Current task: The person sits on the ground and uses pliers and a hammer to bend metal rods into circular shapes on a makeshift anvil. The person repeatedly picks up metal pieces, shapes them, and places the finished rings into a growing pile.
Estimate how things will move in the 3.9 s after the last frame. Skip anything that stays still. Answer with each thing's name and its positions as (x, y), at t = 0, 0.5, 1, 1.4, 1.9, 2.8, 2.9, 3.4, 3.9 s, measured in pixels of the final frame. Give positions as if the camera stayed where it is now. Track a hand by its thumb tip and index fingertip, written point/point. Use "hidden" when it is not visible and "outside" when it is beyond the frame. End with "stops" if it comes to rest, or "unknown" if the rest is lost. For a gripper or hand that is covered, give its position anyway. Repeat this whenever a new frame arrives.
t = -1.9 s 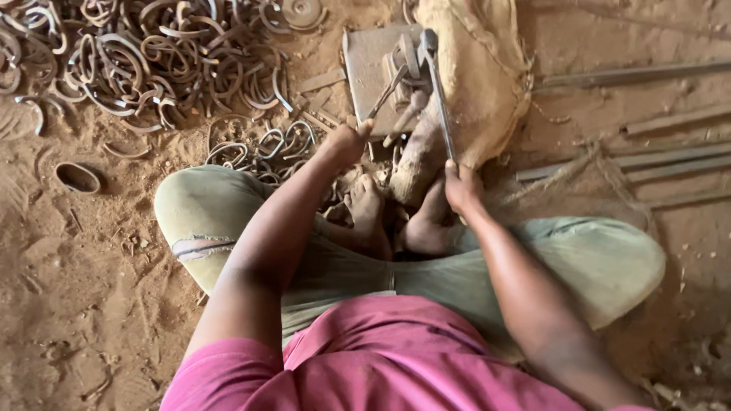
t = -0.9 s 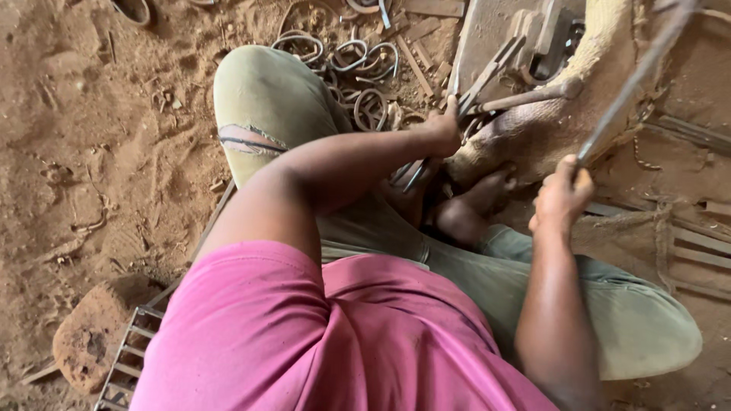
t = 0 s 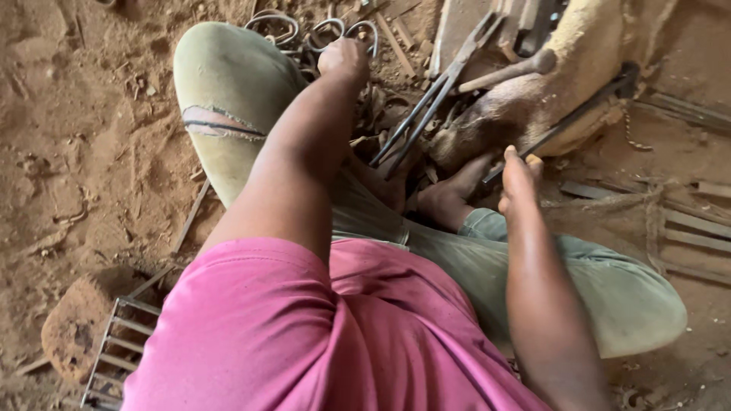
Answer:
long metal tongs: (443, 82) (443, 82) (440, 30) (486, 44) (486, 88) (449, 29) (447, 30) (449, 34) (451, 35)
metal-handled hammer: (560, 126) (568, 141) (568, 141) (568, 141) (568, 141) (565, 133) (578, 132) (572, 79) (519, 76)
rusty bent metal ring: hidden (460, 147) (551, 122) (596, 127) (602, 132) (523, 17) (520, 15) (521, 19) (523, 21)
left hand: (359, 61)/(354, 53) (460, 126)/(459, 126) (423, 84)/(419, 88) (412, 81)/(435, 46) (417, 112)/(457, 80) (428, 51)/(406, 53) (426, 54)/(403, 61) (426, 56)/(398, 71) (430, 56)/(407, 62)
right hand: (511, 145)/(517, 150) (463, 153)/(463, 145) (578, 138)/(579, 126) (629, 149)/(637, 125) (628, 146)/(630, 126) (542, 143)/(532, 149) (555, 145)/(540, 152) (546, 137)/(514, 155) (503, 135)/(491, 150)

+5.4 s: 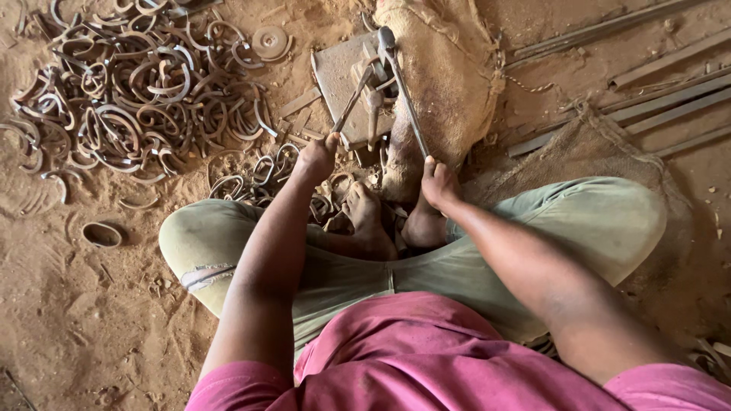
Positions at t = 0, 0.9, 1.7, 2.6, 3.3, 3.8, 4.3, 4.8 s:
long metal tongs: (347, 110) (344, 113) (301, 119) (311, 175) stops
metal-handled hammer: (408, 105) (408, 101) (405, 91) (503, 93) (473, 114) (469, 115) (471, 135) (471, 135)
rusty bent metal ring: (383, 72) (381, 73) (299, 49) hidden hidden hidden hidden hidden
rusty bent metal ring: hidden hidden hidden hidden hidden hidden (363, 163) (382, 165)
left hand: (335, 132)/(326, 152) (332, 130)/(321, 149) (321, 128)/(313, 144) (346, 153)/(366, 144) (306, 187)/(301, 185) (310, 173)/(302, 175) (369, 159)/(366, 164) (384, 154)/(383, 160)
right hand: (428, 154)/(432, 169) (428, 152)/(434, 169) (422, 135)/(424, 157) (479, 122)/(474, 134) (440, 123)/(439, 139) (432, 122)/(434, 138) (397, 138)/(400, 142) (389, 139)/(383, 137)

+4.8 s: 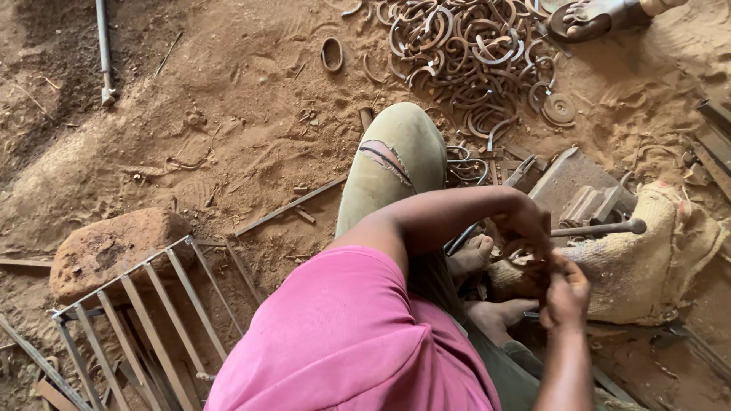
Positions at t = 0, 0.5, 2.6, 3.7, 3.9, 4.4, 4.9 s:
long metal tongs: (471, 229) (471, 229) (535, 123) (604, 274) (611, 278) (581, 179) (539, 215)
rusty bent metal ring: (530, 263) (512, 267) (676, 297) outside (724, 335) (652, 263) (605, 215)
left hand: (551, 261)/(538, 262) (505, 261)/(501, 256) (547, 150)/(549, 170) (531, 267)/(542, 261) (544, 273)/(572, 265) (525, 199)/(544, 178) (509, 225)/(514, 215)
right hand: (557, 258)/(552, 251) (525, 269)/(518, 268) (680, 317)/(678, 312) outside/(727, 352) outside/(709, 344) (580, 304)/(571, 311) (570, 302)/(566, 313)

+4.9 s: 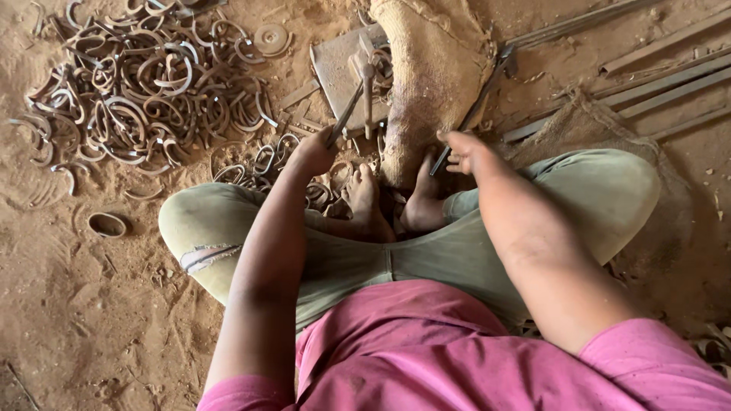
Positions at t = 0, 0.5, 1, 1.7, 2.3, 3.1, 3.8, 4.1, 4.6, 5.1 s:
long metal tongs: (346, 112) (339, 116) (323, 108) (347, 108) (348, 110) (349, 112) (346, 107) stops
metal-handled hammer: (471, 113) (496, 82) (409, 95) (418, 67) (402, 87) (405, 82) (399, 83) stops
rusty bent metal ring: (365, 59) (373, 65) (348, 64) (372, 62) (376, 66) stops
left hand: (339, 144)/(335, 133) (337, 142)/(322, 153) (321, 140)/(306, 159) (345, 130)/(333, 147) (340, 154)/(335, 147) (346, 139)/(335, 151) (340, 134)/(323, 149) (340, 135)/(325, 149) (337, 133)/(321, 150) (332, 130)/(313, 157)
right hand: (430, 128)/(443, 131) (476, 86)/(471, 104) (429, 123)/(427, 146) (438, 115)/(434, 136) (419, 145)/(424, 153) stops

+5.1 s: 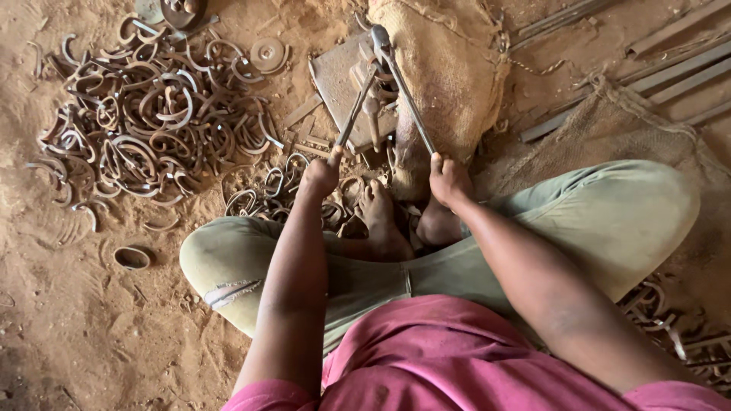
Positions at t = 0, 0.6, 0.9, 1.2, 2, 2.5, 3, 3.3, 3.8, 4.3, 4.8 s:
long metal tongs: (352, 119) (352, 117) (351, 119) (351, 117) (350, 120) (350, 119) (348, 119) (348, 120) (349, 120) (350, 124) (307, 131)
metal-handled hammer: (408, 100) (408, 101) (409, 99) (408, 92) (411, 99) (412, 97) (410, 93) (411, 96) (410, 95) (423, 97) (443, 102)
rusty bent metal ring: (385, 74) (385, 73) (384, 73) (383, 72) (381, 68) (381, 67) (379, 66) (379, 66) (379, 67) (382, 64) (291, 70)
left hand: (341, 147)/(324, 174) (341, 146)/(323, 173) (340, 146)/(324, 169) (340, 146)/(329, 174) (342, 143)/(327, 166) (342, 143)/(328, 166) (341, 142)/(328, 165) (341, 143)/(327, 168) (341, 142)/(329, 168) (350, 148)/(341, 177) (324, 144)/(319, 162)
right hand: (435, 152)/(438, 163) (433, 152)/(438, 167) (432, 146)/(440, 165) (433, 147)/(438, 164) (434, 148)/(443, 166) (433, 145)/(443, 165) (435, 144)/(444, 163) (432, 145)/(444, 163) (432, 145)/(444, 162) (437, 141)/(444, 146) (463, 142)/(468, 160)

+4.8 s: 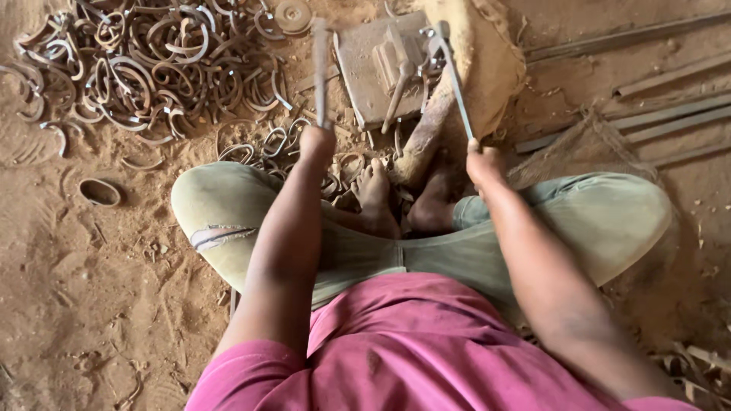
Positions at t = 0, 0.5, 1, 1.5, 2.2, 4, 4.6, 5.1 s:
long metal tongs: (321, 97) (249, 95) (237, 75) (211, 87) (236, 90) (282, 127) (277, 84) (399, 106)
metal-handled hammer: (458, 96) (501, 95) (487, 97) (492, 99) (442, 142) stops
rusty bent metal ring: hidden hidden hidden hidden hidden hidden (362, 118) (490, 62)
left hand: (335, 113)/(325, 131) (281, 98)/(288, 107) (276, 92)/(255, 87) (257, 97)/(229, 95) (275, 103)/(257, 97) (270, 103)/(274, 107) (282, 112)/(278, 79) (350, 152)/(359, 129)
right hand: (469, 137)/(469, 157) (549, 139)/(531, 123) (530, 127)/(547, 138) (534, 129)/(543, 130) (441, 112)/(473, 86) (327, 170)/(304, 162) (379, 115)/(382, 114) (510, 66)/(501, 74)

